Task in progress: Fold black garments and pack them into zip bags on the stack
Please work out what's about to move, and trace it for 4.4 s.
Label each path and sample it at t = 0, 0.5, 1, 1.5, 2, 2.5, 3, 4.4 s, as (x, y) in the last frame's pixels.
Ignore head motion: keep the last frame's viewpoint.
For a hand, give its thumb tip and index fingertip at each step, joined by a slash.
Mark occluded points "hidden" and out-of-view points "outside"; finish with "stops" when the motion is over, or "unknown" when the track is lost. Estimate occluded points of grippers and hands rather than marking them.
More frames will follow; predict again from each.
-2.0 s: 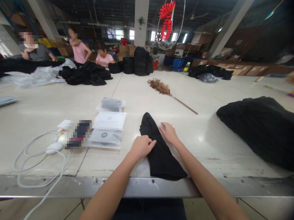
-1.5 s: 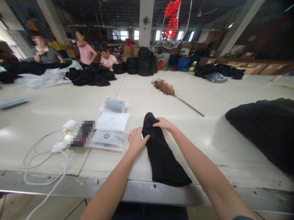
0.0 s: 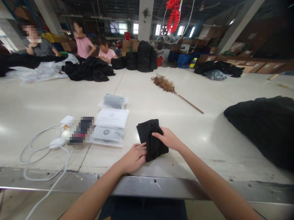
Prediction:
black garment: (153, 139) (150, 134) (150, 135) (155, 150) (154, 144) (152, 144) (151, 144) (163, 132)
left hand: (146, 156)/(154, 159) (147, 152)/(142, 136) (146, 155)/(147, 142) (146, 148)/(145, 142) (149, 148)/(151, 138) (149, 151)/(150, 139) (144, 149)/(148, 134) (130, 126)/(131, 124)
right hand: (153, 133)/(154, 135) (152, 122)/(154, 118) (159, 149)/(153, 139) (158, 143)/(159, 142) (154, 136)/(159, 135) (151, 149)/(148, 139) (157, 148)/(153, 137) (163, 135)/(163, 125)

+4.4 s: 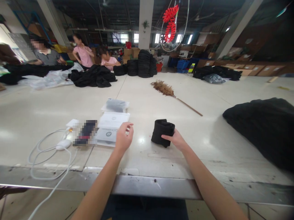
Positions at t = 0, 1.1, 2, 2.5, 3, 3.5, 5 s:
black garment: (162, 133) (178, 122) (171, 126) (169, 127) (176, 130) stops
frosted zip bag: (114, 120) hidden (150, 135) (151, 138) (150, 138) (147, 138) (142, 143)
right hand: (162, 135)/(163, 127) (177, 127)/(181, 120) (169, 131)/(173, 124) (168, 133)/(171, 124) (176, 133)/(173, 124) (146, 156)/(146, 155) (162, 141)/(160, 141)

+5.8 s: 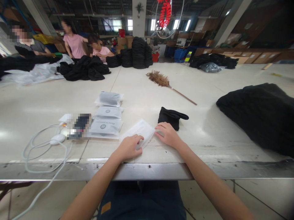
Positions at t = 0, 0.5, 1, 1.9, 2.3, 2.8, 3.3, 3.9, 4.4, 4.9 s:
black garment: (170, 119) (169, 118) (165, 122) (161, 128) (162, 125) (154, 136) (147, 147) (151, 140) (149, 131) (147, 124)
frosted zip bag: (138, 136) (136, 132) (132, 127) (133, 127) (133, 129) (136, 128) (139, 128) (144, 123) (144, 119) (140, 115)
left hand: (140, 149)/(143, 142) (140, 142)/(142, 137) (152, 129)/(148, 117) (155, 125)/(156, 124) (139, 119)/(139, 120) (143, 130)/(142, 132) (142, 131)/(144, 133) (143, 134)/(146, 133) (140, 129)/(140, 130) (136, 123)/(137, 123)
right hand: (158, 132)/(156, 129) (168, 115)/(171, 109) (164, 120)/(164, 114) (157, 136)/(160, 123) (162, 127)/(157, 124) (160, 139)/(151, 131) (152, 150)/(144, 148) (155, 139)/(147, 134) (153, 133)/(146, 125) (150, 129)/(149, 118)

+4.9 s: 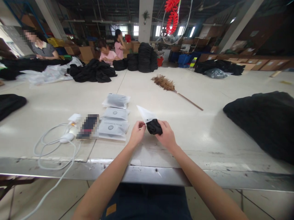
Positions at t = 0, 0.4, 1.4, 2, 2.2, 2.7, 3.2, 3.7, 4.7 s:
black garment: (154, 127) (153, 127) (148, 125) (156, 130) (159, 129) (158, 128) (155, 125) (153, 121) (155, 120)
frosted zip bag: (147, 117) (149, 117) (154, 126) (150, 123) (150, 124) (148, 123) (148, 122) (151, 120) (153, 121)
left hand: (144, 126)/(144, 125) (148, 129)/(150, 128) (151, 131)/(153, 129) (149, 131)/(147, 134) (157, 136)/(159, 132) (157, 135)/(160, 134) (156, 128)/(153, 128) (154, 126)/(156, 125) (149, 124)/(153, 117)
right hand: (157, 132)/(156, 121) (156, 133)/(155, 122) (151, 126)/(147, 124) (162, 136)/(161, 126) (167, 134)/(163, 127) (165, 127)/(162, 126) (163, 127)/(160, 127) (166, 127)/(164, 127) (165, 126)/(164, 127)

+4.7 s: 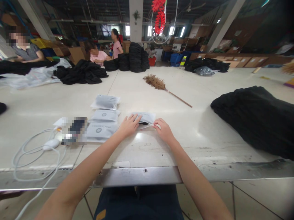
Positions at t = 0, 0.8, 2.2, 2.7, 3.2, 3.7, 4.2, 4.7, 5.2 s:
black garment: (144, 120) (151, 129) (144, 127) (145, 134) (144, 134) (144, 141) (150, 134) (150, 139) (147, 139)
frosted zip bag: (142, 120) (151, 129) (144, 128) (146, 135) (144, 135) (144, 141) (150, 134) (150, 139) (147, 139)
left hand: (138, 124)/(142, 117) (143, 127)/(139, 125) (129, 122)/(128, 126) (132, 123)/(134, 129) (129, 125)/(130, 130) (132, 125)/(134, 129) (138, 129)/(136, 134) (139, 132)/(136, 136) (134, 125)/(133, 131)
right hand: (153, 125)/(153, 126) (166, 120)/(167, 121) (160, 119)/(161, 121) (154, 123)/(155, 125) (155, 122)/(155, 124) (137, 127)/(141, 131) (150, 119)/(148, 122) (145, 124)/(144, 127) (145, 122)/(145, 126)

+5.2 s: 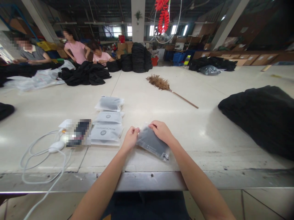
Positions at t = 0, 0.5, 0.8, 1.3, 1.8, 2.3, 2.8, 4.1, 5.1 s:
black garment: (153, 142) (150, 144) (147, 136) (149, 136) (147, 136) (151, 135) (151, 135) (149, 126) (145, 127)
frosted zip bag: (153, 142) (151, 145) (147, 136) (147, 136) (147, 136) (150, 135) (150, 135) (148, 127) (145, 128)
left hand: (139, 127)/(138, 133) (140, 129)/(138, 136) (131, 126)/(134, 131) (150, 135)/(149, 125) (161, 146)/(160, 134) (152, 127)/(150, 122) (151, 128)/(147, 122) (149, 126)/(150, 122) (136, 122)/(136, 116)
right hand: (151, 125)/(150, 129) (148, 128)/(150, 132) (159, 129)/(161, 131) (153, 125)/(155, 127) (156, 124)/(157, 127) (156, 124)/(158, 126) (154, 128)/(157, 127) (168, 125)/(164, 125) (151, 128)/(151, 122)

